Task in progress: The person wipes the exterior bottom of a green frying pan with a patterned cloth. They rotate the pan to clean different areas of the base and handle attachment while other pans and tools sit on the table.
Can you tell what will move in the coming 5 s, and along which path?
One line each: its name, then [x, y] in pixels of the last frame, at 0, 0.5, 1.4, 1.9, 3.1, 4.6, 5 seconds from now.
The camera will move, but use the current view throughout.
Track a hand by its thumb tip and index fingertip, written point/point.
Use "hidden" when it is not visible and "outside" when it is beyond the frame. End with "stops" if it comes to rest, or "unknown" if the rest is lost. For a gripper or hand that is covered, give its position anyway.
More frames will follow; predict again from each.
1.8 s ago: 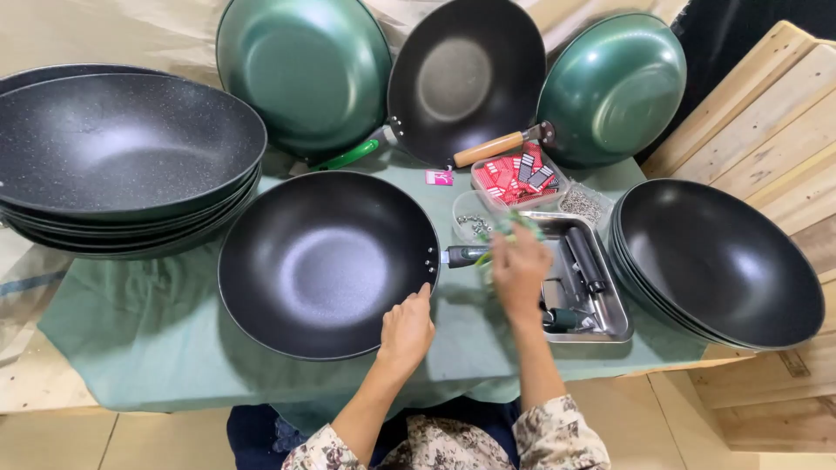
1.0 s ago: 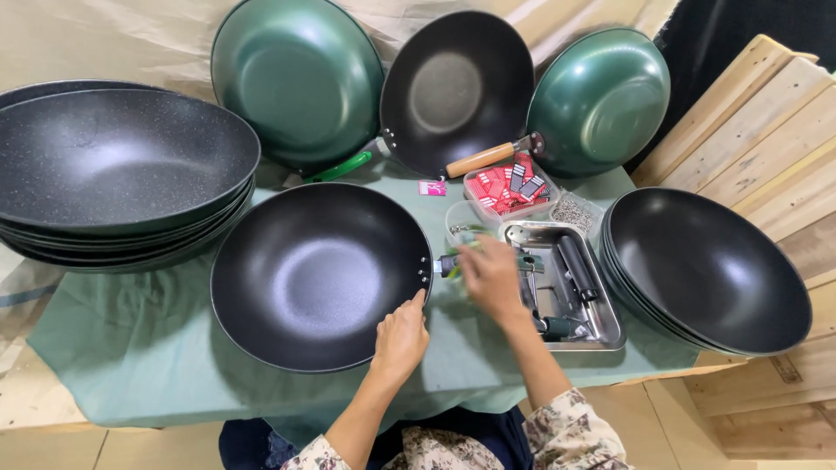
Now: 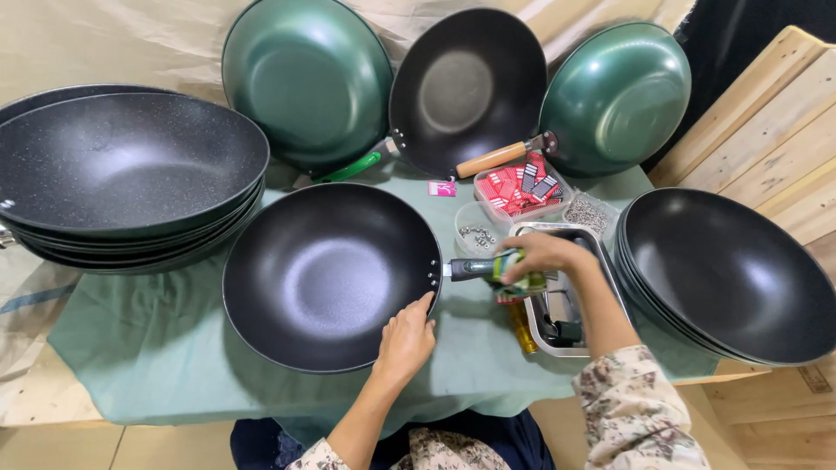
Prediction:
green frying pan with black interior and red tag: [333, 277] [331, 276] [332, 274] [330, 275] [330, 274] [339, 261] [339, 261]
green patterned cloth: [515, 274] [472, 261] [506, 251] [511, 247] [509, 247] [508, 232] [521, 234]
left hand: [429, 323]/[430, 295] [395, 351]/[400, 335] [392, 349]/[401, 331] [393, 348]/[400, 330] [394, 349]/[403, 330] [404, 328]/[413, 312] [403, 329]/[412, 312]
right hand: [500, 286]/[494, 254] [475, 279]/[455, 250] [502, 277]/[483, 251] [494, 272]/[490, 254] [495, 277]/[488, 259] [486, 256]/[483, 255] [501, 249]/[505, 251]

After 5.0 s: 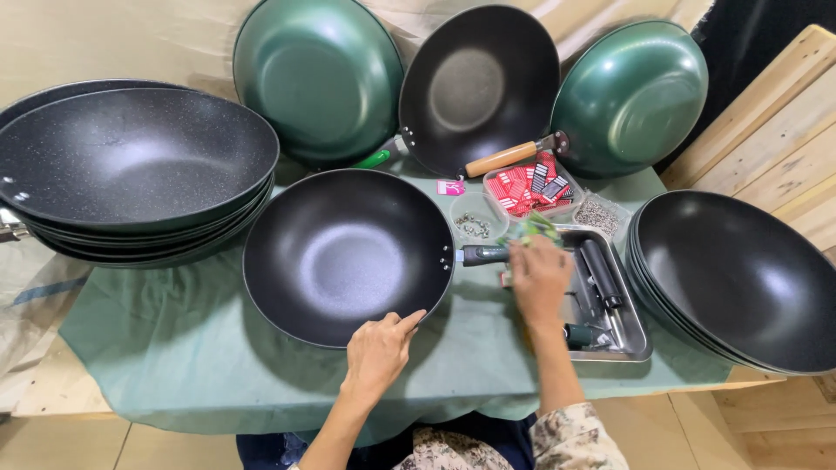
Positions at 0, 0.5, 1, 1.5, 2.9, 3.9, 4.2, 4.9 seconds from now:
green patterned cloth: [533, 235] [485, 273] [514, 248] [528, 245] [483, 237] [518, 253] [483, 256] [477, 240]
right hand: [512, 249]/[516, 251] [463, 241]/[473, 249] [503, 247]/[520, 226] [513, 253]/[520, 251] [473, 258]/[480, 255] [529, 240]/[531, 238] [475, 241]/[482, 239] [460, 256]/[457, 246]

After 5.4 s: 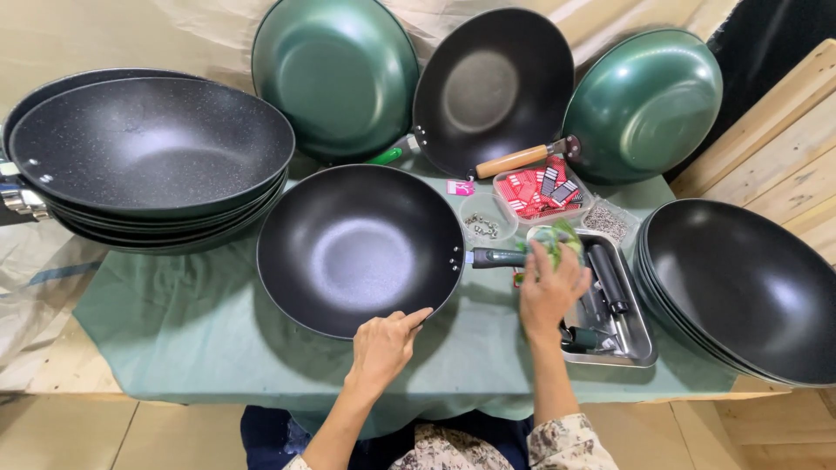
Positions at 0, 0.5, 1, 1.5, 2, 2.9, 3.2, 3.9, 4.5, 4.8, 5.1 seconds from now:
green frying pan with black interior and red tag: [361, 252] [360, 252] [361, 251] [361, 252] [361, 253] [363, 251] [362, 251] [373, 242] [449, 228] [387, 214] [368, 227]
green patterned cloth: [553, 243] [555, 247] [534, 245] [496, 247] [491, 244] [484, 266] [515, 246] [486, 300] [498, 318] [489, 313] [473, 313]
left hand: [415, 326]/[428, 309] [417, 327]/[428, 315] [417, 327]/[428, 316] [417, 328]/[426, 318] [417, 328]/[427, 316] [415, 329]/[426, 320] [417, 328]/[427, 316] [451, 293]/[449, 296] [450, 222]/[455, 228] [352, 227]/[351, 210] [286, 256]/[299, 260]
right hand: [532, 257]/[534, 243] [537, 258]/[540, 245] [517, 261]/[517, 248] [487, 271]/[482, 258] [471, 270]/[469, 258] [476, 254]/[480, 243] [500, 255]/[505, 245] [485, 335]/[479, 327] [504, 337]/[507, 324] [500, 327]/[501, 315] [486, 323]/[488, 311]

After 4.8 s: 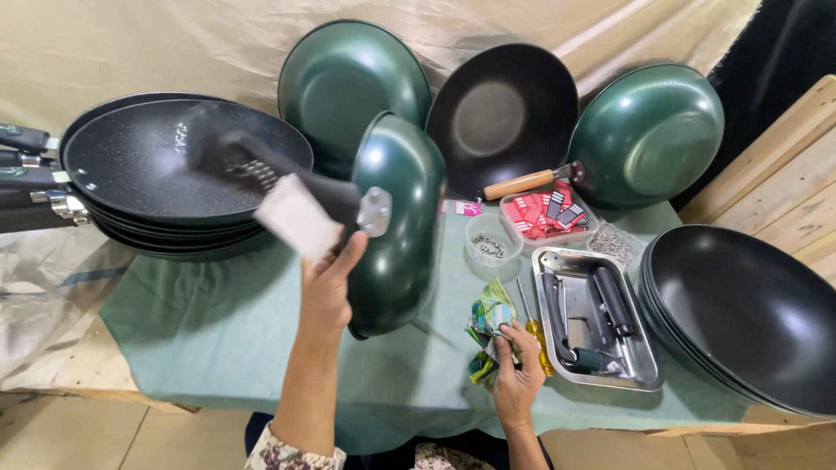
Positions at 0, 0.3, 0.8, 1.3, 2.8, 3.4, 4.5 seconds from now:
green frying pan with black interior and red tag: [395, 225] [376, 238] [370, 257] [369, 263] [383, 232] [385, 212] [404, 193]
green patterned cloth: [490, 326] [475, 326] [462, 317] [454, 312] [450, 314] [477, 290] [495, 259]
left hand: [362, 235]/[362, 221] [299, 262]/[311, 267] [276, 278]/[300, 276] [280, 280]/[310, 272] [297, 259]/[310, 272] [299, 241]/[312, 248] [329, 230]/[339, 227]
right hand: [500, 340]/[502, 329] [487, 336]/[489, 324] [490, 301]/[494, 289] [452, 301]/[482, 283] [443, 303]/[473, 281] [485, 278]/[521, 249] [498, 247]/[519, 228]

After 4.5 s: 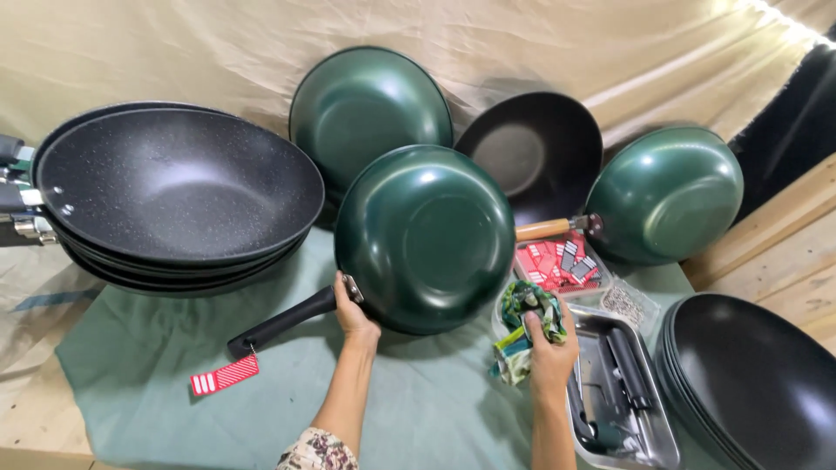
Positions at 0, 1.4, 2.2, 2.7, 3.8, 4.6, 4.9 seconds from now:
green patterned cloth: [525, 326] [398, 180] [470, 166] [415, 185] [483, 254] [417, 250] [415, 246]
left hand: [339, 273]/[349, 269] [346, 256]/[359, 265] [341, 264]/[354, 271] [340, 265]/[353, 272] [343, 261]/[354, 268] stops
right hand: [530, 314]/[552, 295] [365, 201]/[366, 193] [461, 159]/[460, 146] [394, 214]/[387, 194] [456, 276]/[465, 254] [394, 291]/[390, 275] [387, 283]/[382, 263]

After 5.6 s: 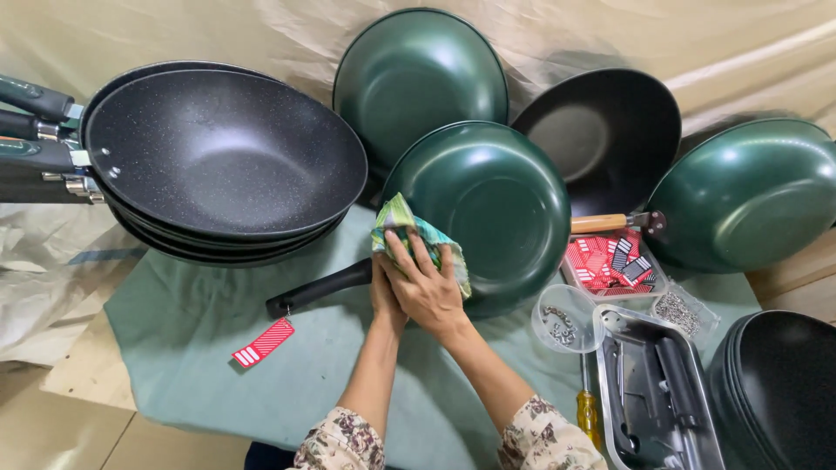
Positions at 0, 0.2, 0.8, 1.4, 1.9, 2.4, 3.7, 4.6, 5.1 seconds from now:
green frying pan with black interior and red tag: [475, 219] [475, 218] [474, 224] [474, 224] [474, 223] [473, 224] [479, 220] [491, 234] [490, 230]
green patterned cloth: [414, 240] [429, 206] [425, 183] [508, 173] [573, 228] [577, 217] [490, 261] [481, 238] [504, 230]
left hand: [382, 227]/[397, 232] [381, 234]/[402, 235] [379, 236]/[395, 240] [382, 243]/[393, 250] [382, 243]/[393, 250] [383, 242]/[394, 249] [381, 243]/[402, 242] [481, 253]/[468, 222] [512, 255]/[504, 214]
right hand: [387, 266]/[378, 257] [392, 237]/[391, 228] [384, 212]/[389, 205] [476, 201]/[476, 176] [563, 236]/[578, 218] [563, 228]/[575, 208] [477, 296]/[488, 270] [515, 291]/[546, 273] [511, 291]/[546, 275]

